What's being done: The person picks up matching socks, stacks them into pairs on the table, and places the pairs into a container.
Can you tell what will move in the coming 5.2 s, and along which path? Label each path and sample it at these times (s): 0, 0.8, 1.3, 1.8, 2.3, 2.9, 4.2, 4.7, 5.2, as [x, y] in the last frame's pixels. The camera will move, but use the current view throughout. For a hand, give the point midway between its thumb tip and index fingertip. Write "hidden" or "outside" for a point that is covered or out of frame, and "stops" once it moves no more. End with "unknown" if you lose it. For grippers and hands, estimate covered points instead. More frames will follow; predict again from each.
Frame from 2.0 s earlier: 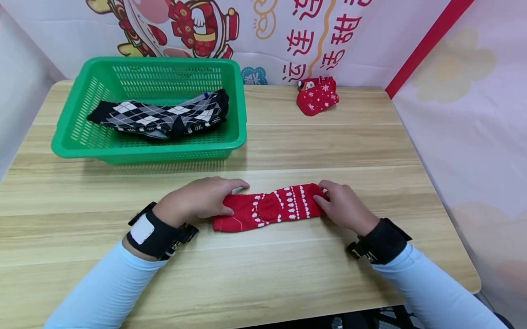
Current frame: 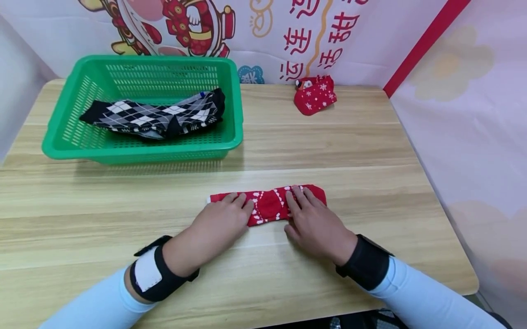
red sock with white snowflakes: [315, 95] [315, 95] [315, 95] [312, 89] [309, 88] [304, 103] [281, 144] [252, 175] [231, 195]
left hand: [245, 218] [220, 239] [242, 223] [246, 220] [245, 221] [243, 219] [247, 199] [254, 190] [239, 191]
right hand: [280, 214] [286, 223] [282, 195] [296, 115] [300, 103] [305, 107] [288, 129] [261, 156] [234, 175]

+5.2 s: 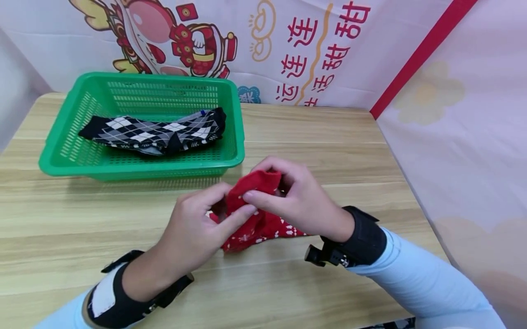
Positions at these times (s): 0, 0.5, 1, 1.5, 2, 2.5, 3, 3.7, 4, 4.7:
red sock with white snowflakes: [251, 210] [244, 210] [244, 220] [246, 225] [245, 226] [242, 223] [258, 196] [269, 208] [267, 212] [265, 212]
left hand: [248, 206] [244, 196] [241, 191] [243, 193] [237, 188] [239, 185] [259, 201] [261, 225] [252, 224] [238, 213]
right hand: [244, 191] [236, 214] [238, 229] [240, 240] [239, 243] [236, 211] [255, 176] [292, 173] [300, 178] [305, 197]

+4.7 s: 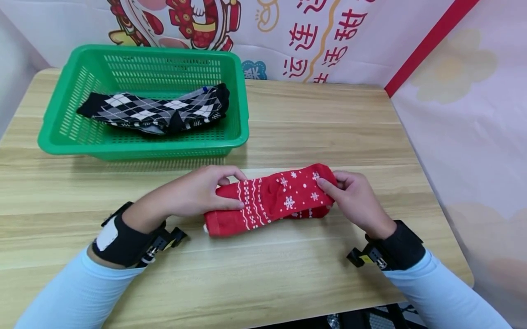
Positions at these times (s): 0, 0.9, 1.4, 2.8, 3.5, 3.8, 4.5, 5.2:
left hand: [242, 197] [234, 193] [230, 195] [258, 229] [258, 226] [252, 227] [247, 218] [241, 207]
right hand: [312, 182] [311, 201] [311, 201] unknown

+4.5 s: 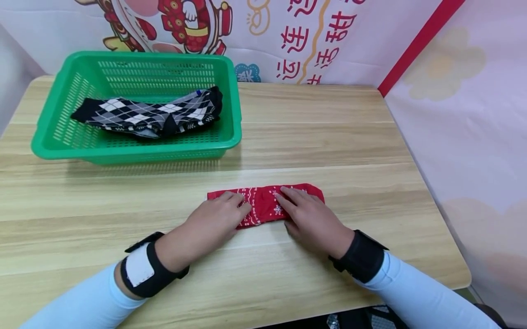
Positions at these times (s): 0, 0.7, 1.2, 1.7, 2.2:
red sock with white tree and dot bands: hidden hidden [255, 211] [199, 155] hidden
red sock with white snowflakes: [265, 204] [264, 202] [255, 198] [198, 136] [147, 98]
left hand: [242, 218] [235, 208] [212, 206] [145, 146] [95, 103]
right hand: [276, 212] [281, 200] [282, 195] [240, 135] [190, 97]

